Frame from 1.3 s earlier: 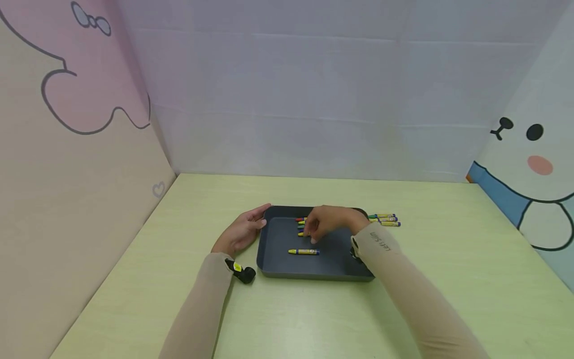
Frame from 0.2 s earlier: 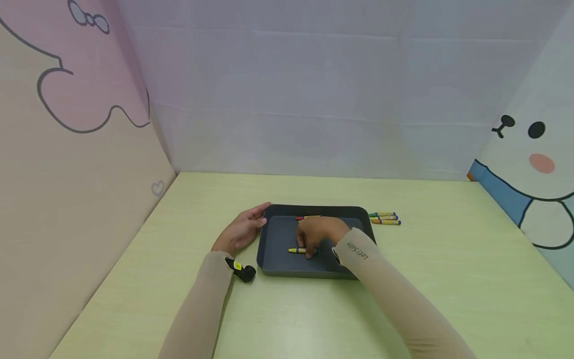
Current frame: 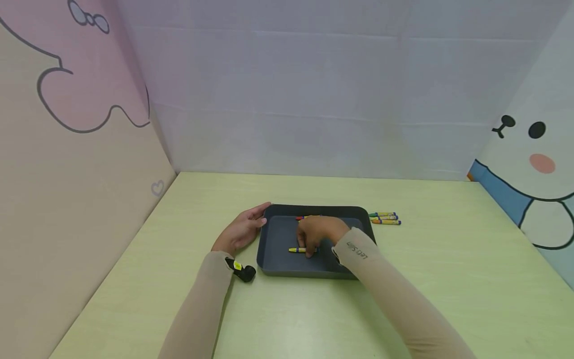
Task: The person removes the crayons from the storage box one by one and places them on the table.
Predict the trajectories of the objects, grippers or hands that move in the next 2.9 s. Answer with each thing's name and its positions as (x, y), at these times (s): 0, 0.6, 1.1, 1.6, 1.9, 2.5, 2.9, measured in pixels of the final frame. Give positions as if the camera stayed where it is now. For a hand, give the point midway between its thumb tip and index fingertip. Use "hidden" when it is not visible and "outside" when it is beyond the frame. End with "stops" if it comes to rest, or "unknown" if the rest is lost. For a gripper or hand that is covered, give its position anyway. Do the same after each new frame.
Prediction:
yellow crayon: (302, 250) (303, 249) (303, 249) (308, 244) (312, 240) (332, 228) (342, 220)
right hand: (304, 253) (303, 252) (303, 251) (308, 246) (311, 243) (328, 230) (341, 223)

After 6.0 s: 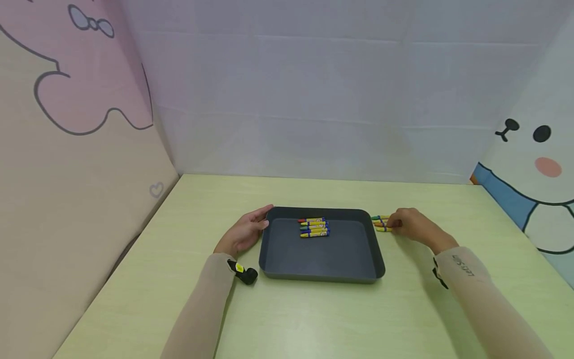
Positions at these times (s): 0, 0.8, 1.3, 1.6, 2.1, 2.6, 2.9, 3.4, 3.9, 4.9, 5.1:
right hand: (387, 230) (388, 224) (375, 214) (364, 211) (344, 216) (329, 221) (321, 226) (314, 234) (312, 237) stops

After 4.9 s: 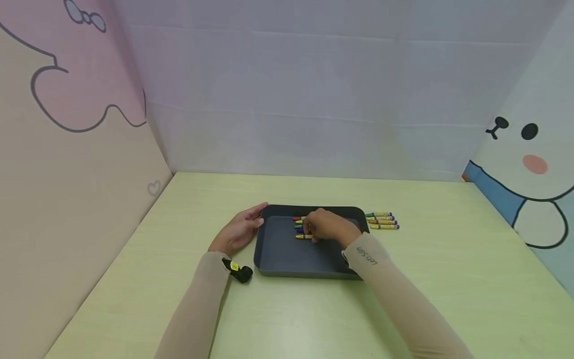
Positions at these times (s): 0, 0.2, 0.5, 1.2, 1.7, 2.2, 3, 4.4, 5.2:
yellow crayon: (309, 236) (310, 236) (310, 237) (310, 237) (314, 235) (320, 229) (343, 220) (382, 221) (385, 232)
right hand: (307, 238) (307, 238) (307, 238) (308, 239) (312, 237) (320, 231) (343, 223) (383, 221) (383, 233)

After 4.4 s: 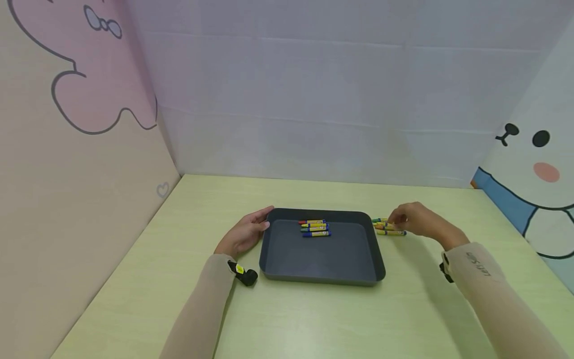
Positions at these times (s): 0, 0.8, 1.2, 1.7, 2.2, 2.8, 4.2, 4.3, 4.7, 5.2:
yellow crayon: (388, 226) (392, 237) stops
right hand: (390, 226) (389, 239) (390, 238) (389, 238) (388, 238) (381, 226) (332, 223) (329, 223) (321, 227) (318, 234)

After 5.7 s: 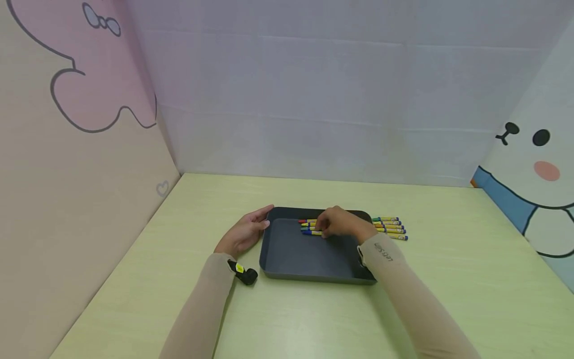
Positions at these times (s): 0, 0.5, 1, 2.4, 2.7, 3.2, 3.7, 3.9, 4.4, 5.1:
blue crayon: (317, 232) (318, 232) (317, 233) (322, 227) (326, 223) (339, 221) (354, 220) (358, 219) (369, 219) (384, 220)
right hand: (317, 234) (317, 234) (318, 234) (322, 226) (327, 225) (340, 223) (354, 222) (359, 221) (371, 221) (386, 224)

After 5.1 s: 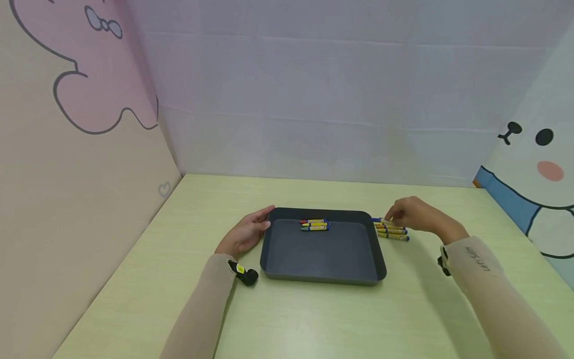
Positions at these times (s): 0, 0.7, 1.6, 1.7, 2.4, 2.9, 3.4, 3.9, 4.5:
blue crayon: (386, 220) (393, 229) (394, 238) stops
right hand: (387, 225) (395, 230) (396, 239) (396, 239) (396, 240) (396, 241) (395, 241) (396, 239) (387, 227)

